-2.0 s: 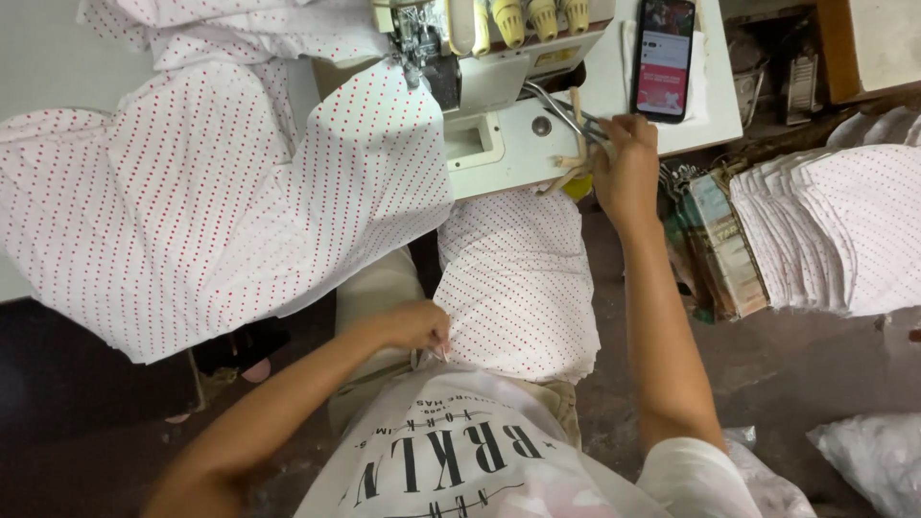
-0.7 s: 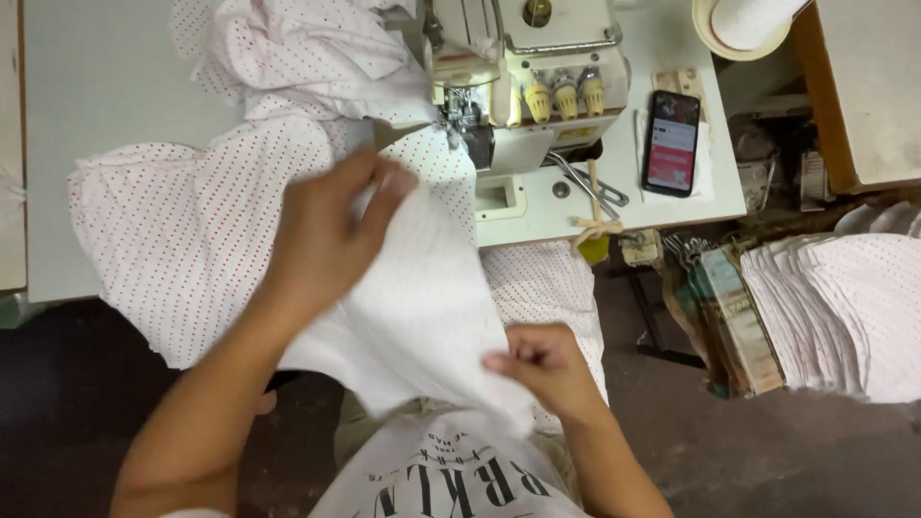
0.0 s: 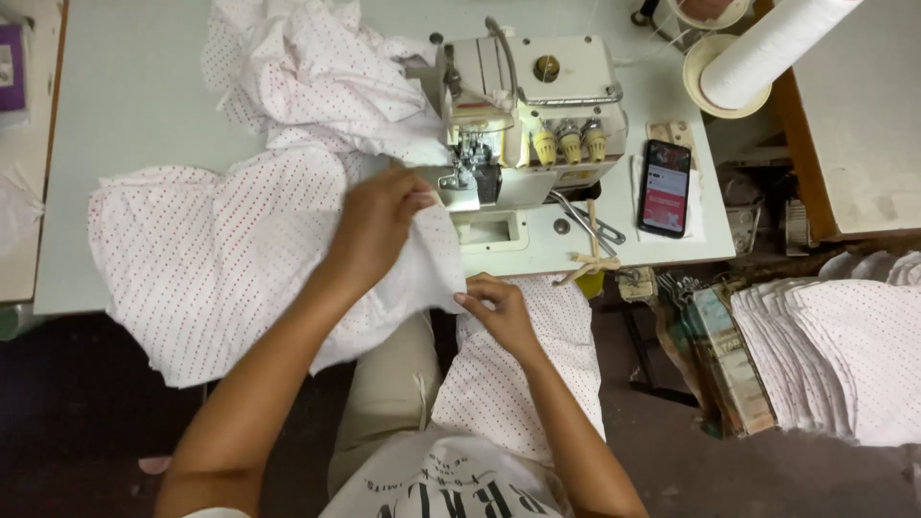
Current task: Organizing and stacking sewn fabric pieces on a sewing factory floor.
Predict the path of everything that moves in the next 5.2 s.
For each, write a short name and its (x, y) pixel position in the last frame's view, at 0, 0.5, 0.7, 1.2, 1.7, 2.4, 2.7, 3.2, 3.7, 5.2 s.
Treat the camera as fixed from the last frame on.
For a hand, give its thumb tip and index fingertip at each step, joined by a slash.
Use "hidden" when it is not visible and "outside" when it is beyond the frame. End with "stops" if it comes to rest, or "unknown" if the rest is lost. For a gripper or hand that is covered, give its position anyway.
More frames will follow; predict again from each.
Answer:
red-dotted white fabric panel: (367, 273) (363, 304) (384, 318) (432, 307) (410, 313) (385, 266) (409, 252) (391, 211) (365, 167) (371, 99)
red-dotted white fabric piece: (389, 273) (363, 324) (367, 340) (434, 346) (408, 319) (391, 262) (422, 248) (398, 211) (371, 165) (371, 99)
left hand: (434, 201)/(430, 202) (289, 279)/(289, 273) (333, 301)/(339, 292) (330, 294)/(320, 278) (331, 197)/(353, 205) (468, 206)/(465, 182) (440, 181)/(443, 165) (339, 184)/(327, 139) (440, 150)/(424, 111) (324, 170)/(317, 179)
right hand: (456, 299)/(454, 296) (454, 330)/(449, 318) (409, 329)/(418, 309) (532, 347)/(530, 333) (500, 370)/(506, 355) (487, 244)/(484, 248) (473, 262)/(473, 263) (461, 250)/(463, 253) (467, 208)/(468, 226) (352, 267)/(362, 269)

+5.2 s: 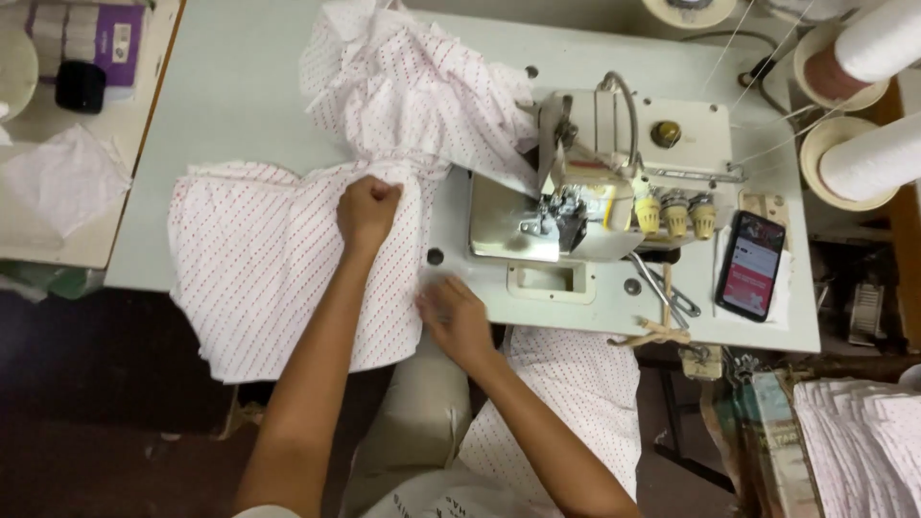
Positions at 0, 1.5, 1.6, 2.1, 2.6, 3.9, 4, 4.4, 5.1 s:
red-dotted white fabric panel: (295, 266) (434, 303) (435, 302) (444, 303) (453, 301) (472, 309) (472, 309) (472, 309) (477, 335)
red-dotted white fabric piece: (561, 410) (561, 410) (561, 410) (561, 410) (561, 410) (671, 411) (657, 453) (478, 349) (477, 330)
left hand: (400, 190)/(391, 198) (503, 246)/(511, 209) (498, 247)/(508, 234) (512, 218)/(517, 204) (527, 206)/(523, 185) (585, 365)/(588, 358) (529, 399)/(523, 409) (549, 229)/(541, 219) (513, 293)/(523, 291)
right hand: (416, 299)/(425, 302) (530, 362)/(525, 353) (530, 357)/(523, 350) (531, 351)/(525, 343) (543, 342)/(537, 343) (730, 498)/(712, 466) outside (556, 385)/(559, 393) (559, 384)/(559, 374)

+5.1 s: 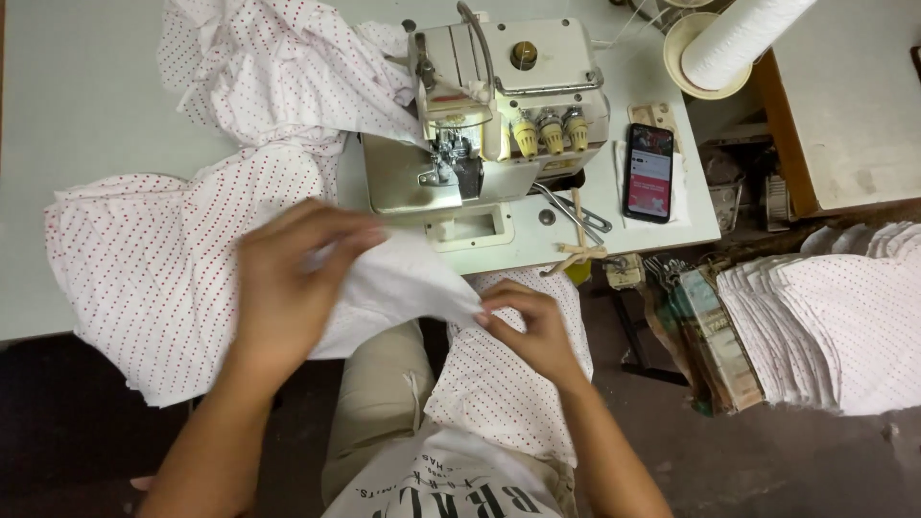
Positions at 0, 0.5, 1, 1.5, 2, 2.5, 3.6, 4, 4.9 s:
red-dotted white fabric panel: (374, 288) (351, 318) (369, 258) (385, 258) (380, 243) (339, 194) (312, 78) (327, 88) (327, 88)
red-dotted white fabric piece: (389, 288) (347, 332) (383, 259) (399, 260) (387, 244) (347, 194) (313, 79) (327, 88) (327, 88)
red-dotted white fabric panel: hidden hidden hidden (182, 248) (182, 248) (182, 248) (182, 248) (187, 263) (340, 276)
left hand: (379, 233)/(386, 229) (201, 270)/(207, 277) (415, 166)/(413, 161) (437, 192)/(434, 165) (332, 240)/(302, 195) (417, 153)/(403, 113) (245, 51)/outside (296, 168)/(287, 177) (425, 191)/(413, 151)
right hand: (475, 319)/(472, 308) (487, 380)/(507, 361) (444, 246)/(460, 223) (465, 240)/(470, 235) (441, 222)/(449, 218) (447, 229)/(446, 237) (464, 265)/(462, 293) (374, 281)/(382, 298) (462, 295)/(462, 300)

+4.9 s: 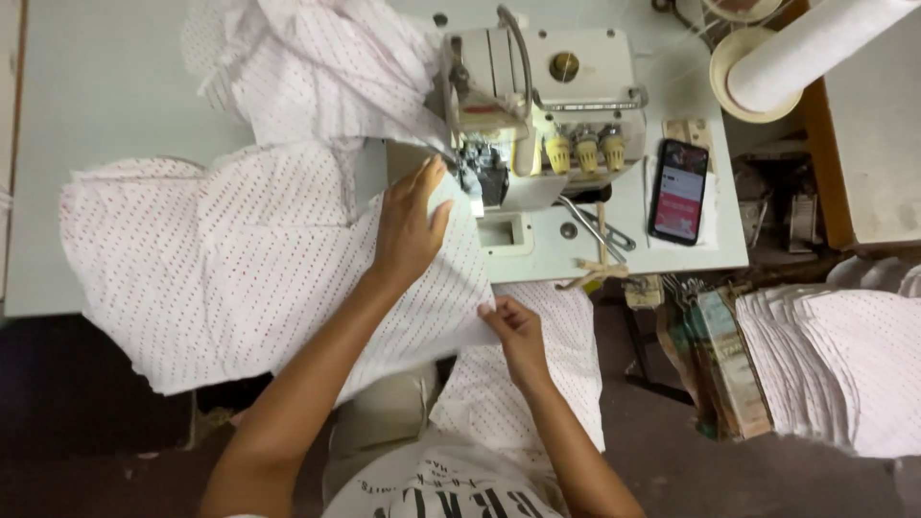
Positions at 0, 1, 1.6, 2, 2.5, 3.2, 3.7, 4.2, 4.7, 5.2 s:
red-dotted white fabric panel: (360, 288) (380, 261) (380, 261) (380, 261) (382, 269) (445, 311) (426, 353) (396, 255) (400, 238) (408, 259)
red-dotted white fabric piece: (518, 374) (524, 380) (582, 345) (410, 332) (411, 280) (437, 341) (418, 371) (411, 251) (414, 239) (422, 260)
left hand: (451, 200)/(441, 158) (504, 332)/(500, 328) (478, 340)/(493, 334) (459, 188)/(448, 181) (462, 192)/(446, 198) (357, 288)/(355, 272) (266, 285)/(296, 295) (458, 188)/(442, 188) (460, 212)/(465, 199) (491, 212)/(488, 185)
right hand: (480, 307)/(479, 312) (541, 404)/(547, 375) (646, 409)/(640, 401) (492, 374)/(491, 366) (469, 277)/(472, 275) (550, 373)/(552, 359) (526, 420)/(539, 401) (458, 256)/(473, 237) (455, 253)/(460, 251) (515, 236)/(511, 233)

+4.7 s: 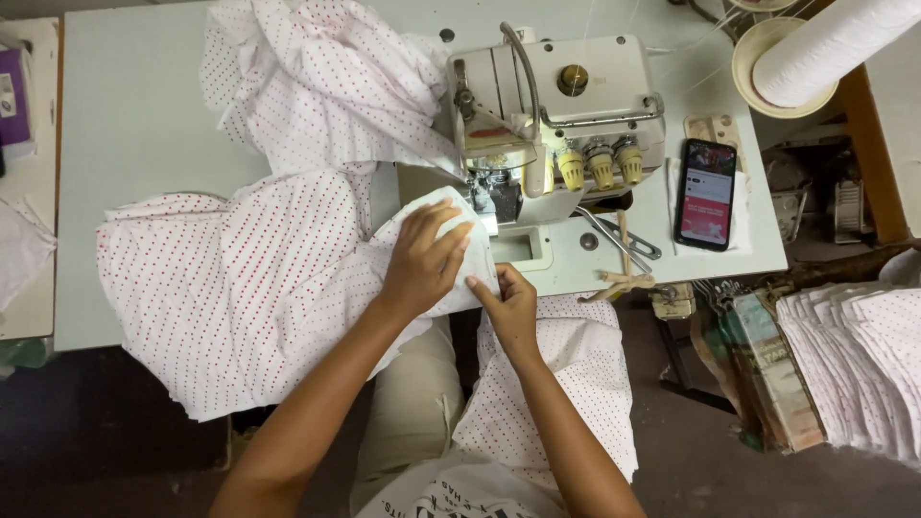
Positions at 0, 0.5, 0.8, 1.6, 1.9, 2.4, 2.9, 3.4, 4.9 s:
red-dotted white fabric panel: (410, 266) (419, 287) (416, 285) (378, 220) (366, 187) (379, 191) (355, 100) (373, 106) (373, 106)
red-dotted white fabric piece: (424, 266) (433, 288) (430, 278) (385, 220) (373, 187) (379, 191) (356, 100) (373, 106) (373, 106)
red-dotted white fabric panel: (230, 288) (230, 288) (230, 288) (230, 288) (230, 288) (230, 288) (230, 288) (226, 297) (372, 305)
left hand: (468, 240)/(472, 226) (500, 238)/(496, 210) (445, 195)/(446, 177) (461, 198)/(442, 154) (442, 143)/(417, 103) (351, 174)/(342, 183) (299, 89)/(295, 74) (327, 208)/(332, 205) (490, 233)/(457, 175)
right hand: (466, 279)/(472, 276) (527, 261)/(523, 257) (491, 294)/(491, 291) (485, 270)/(481, 279) (487, 231)/(484, 260) (536, 291)/(530, 309) (509, 308)/(507, 338) (453, 318)/(451, 341) (499, 325)/(497, 325)

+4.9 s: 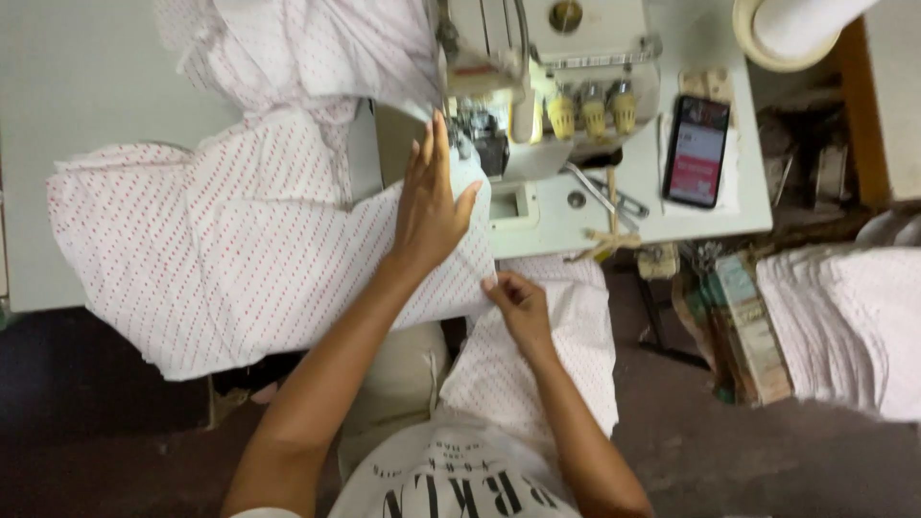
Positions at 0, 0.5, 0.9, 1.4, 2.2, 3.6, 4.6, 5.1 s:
red-dotted white fabric panel: (353, 259) (357, 252) (357, 252) (357, 252) (357, 252) (416, 323) (364, 280) (373, 248)
red-dotted white fabric piece: (530, 360) (535, 351) (541, 345) (533, 344) (590, 379) (433, 358) (392, 291) (389, 246)
left hand: (476, 183)/(441, 116) (506, 368)/(511, 344) (526, 281)/(527, 282) (445, 388)/(453, 391) (450, 355)/(452, 353) (284, 290)/(267, 283) (433, 136)/(433, 136) (472, 189)/(471, 158)
right hand: (484, 281)/(482, 281) (575, 346)/(558, 316) (603, 312)/(604, 302) (546, 367)/(542, 346) (591, 477)/(570, 485) (548, 400)/(539, 391) (495, 284)/(498, 260) (494, 226)/(493, 222)

